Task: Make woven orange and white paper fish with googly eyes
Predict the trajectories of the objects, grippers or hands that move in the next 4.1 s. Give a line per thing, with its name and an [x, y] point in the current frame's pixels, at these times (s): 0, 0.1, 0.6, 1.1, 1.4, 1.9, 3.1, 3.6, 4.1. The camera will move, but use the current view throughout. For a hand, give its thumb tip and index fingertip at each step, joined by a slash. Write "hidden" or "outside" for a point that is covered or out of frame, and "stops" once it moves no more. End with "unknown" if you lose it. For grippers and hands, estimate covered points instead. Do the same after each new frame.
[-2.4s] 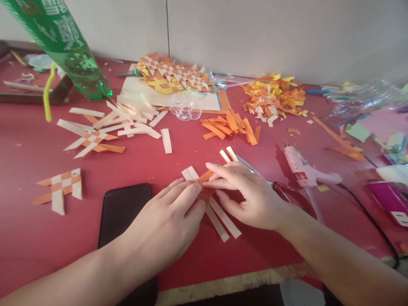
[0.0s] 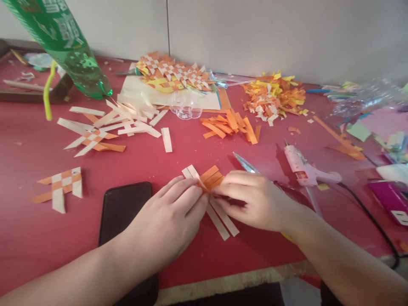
folded white paper strip: [211, 191] [212, 186] [218, 179] [207, 189] [205, 188] [211, 192] [215, 194] stops
right hand: [222, 194]/[214, 197] [225, 186]/[217, 190] [217, 190]/[225, 193] [219, 199]/[204, 196] [221, 189]/[209, 190] [222, 202]/[219, 205] [218, 187]/[205, 188] stops

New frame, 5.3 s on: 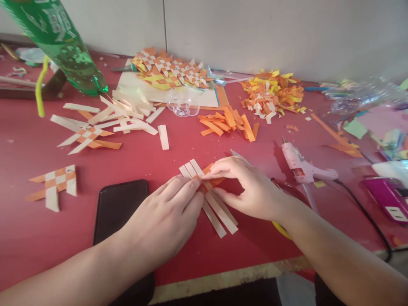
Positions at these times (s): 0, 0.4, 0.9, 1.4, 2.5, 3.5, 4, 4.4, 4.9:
pink hot glue gun: [298, 165] [298, 165] [298, 165] [298, 165] [298, 165] [263, 170] [249, 172] [246, 171] [240, 170]
left hand: [194, 206]/[200, 195] [194, 209]/[202, 192] [196, 207]/[204, 191] [195, 209]/[204, 190] [197, 206]/[204, 193] [196, 207]/[205, 193] [197, 205]/[210, 189] stops
right hand: [219, 185]/[210, 176] [228, 183]/[217, 175] [218, 186]/[216, 176] [220, 183]/[217, 176] [219, 182]/[216, 177] unknown

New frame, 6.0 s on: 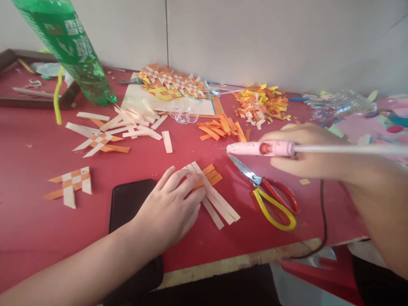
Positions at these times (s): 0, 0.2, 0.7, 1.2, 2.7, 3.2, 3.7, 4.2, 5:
orange and white woven paper piece: [203, 184] [203, 184] [203, 184] [201, 185] [202, 184] [202, 183] [204, 184] [205, 183] [213, 181]
pink hot glue gun: [265, 149] [266, 163] [272, 165] stops
left hand: [198, 201]/[205, 190] [198, 201]/[204, 190] [198, 201]/[205, 190] [197, 201]/[201, 190] [198, 200]/[204, 189] [199, 202]/[204, 182] [201, 201]/[202, 185] [197, 201]/[206, 181] [205, 194]/[199, 168]
right hand: [274, 151]/[270, 158] [278, 163]/[265, 165] [290, 156]/[264, 148] [213, 180]/[204, 187] [209, 173]/[209, 175] [209, 173]/[208, 175] [212, 173]/[208, 176] [227, 184]/[212, 182] [225, 175]/[224, 176]

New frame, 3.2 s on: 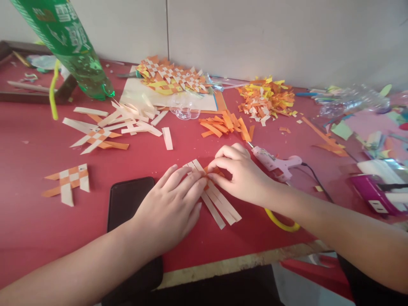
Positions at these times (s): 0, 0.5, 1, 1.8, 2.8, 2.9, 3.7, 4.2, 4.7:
orange and white woven paper piece: [204, 182] [205, 182] [206, 181] [215, 180] [210, 179] [207, 178] [207, 194] [207, 198] [210, 199]
left hand: [200, 201]/[205, 181] [203, 201]/[204, 183] [198, 200]/[208, 179] [206, 193]/[200, 166] [200, 188]/[201, 185] [202, 183]/[198, 171] [208, 193]/[206, 179] [209, 197]/[205, 179] [216, 203]/[209, 183]
right hand: [211, 171]/[210, 173] [214, 172]/[210, 174] [230, 183]/[214, 180] [228, 174]/[227, 174] [226, 184]/[225, 186] [227, 181]/[225, 185] [223, 186]/[226, 196] [216, 197]/[216, 196] [223, 186]/[224, 186]

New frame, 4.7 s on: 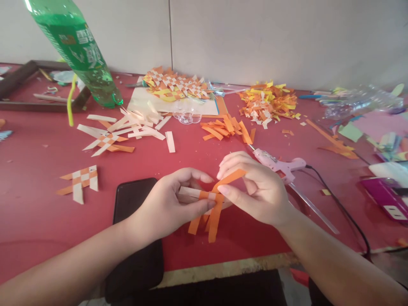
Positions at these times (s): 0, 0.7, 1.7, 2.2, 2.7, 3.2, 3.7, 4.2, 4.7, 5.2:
orange and white woven paper piece: [209, 199] [210, 191] [204, 184] [206, 187] [208, 184] [210, 183] [211, 184] [211, 188] stops
left hand: [215, 202]/[209, 184] [214, 196]/[204, 174] [209, 185]/[197, 166] [208, 183]/[199, 173] [205, 179]/[200, 177] [207, 182]/[203, 172] [207, 179]/[205, 180] [212, 186]/[208, 188] [208, 184]/[205, 188] [209, 184]/[205, 190]
right hand: [222, 186]/[222, 185] [215, 187]/[223, 171] [224, 184]/[225, 176] [223, 187]/[222, 179] [221, 181]/[217, 181] [220, 180]/[219, 181] [221, 179]/[223, 179] [221, 180]/[224, 186] stops

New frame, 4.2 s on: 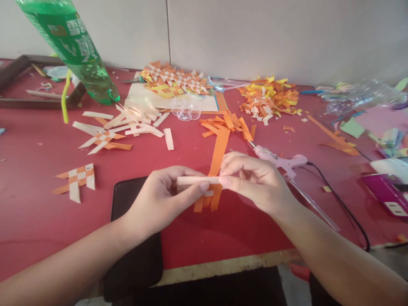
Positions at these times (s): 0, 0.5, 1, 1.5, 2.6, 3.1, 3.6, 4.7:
orange and white woven paper piece: [210, 185] [207, 186] [208, 187] [210, 184] [196, 162] [197, 164] [193, 163] [199, 169]
pink hot glue gun: [278, 162] [278, 162] [278, 162] [278, 162] hidden [284, 157] hidden [253, 183]
left hand: [211, 184]/[207, 186] [207, 181]/[204, 186] [208, 182]/[204, 187] [210, 183]/[214, 178] [193, 168]/[187, 164] [192, 163]/[196, 163] [190, 164]/[195, 159] [196, 174]/[198, 179]
right hand: [220, 178]/[224, 184] [220, 179]/[222, 183] [221, 179]/[223, 184] [215, 176]/[214, 171] [250, 154]/[251, 150] [289, 159]/[278, 152] unknown

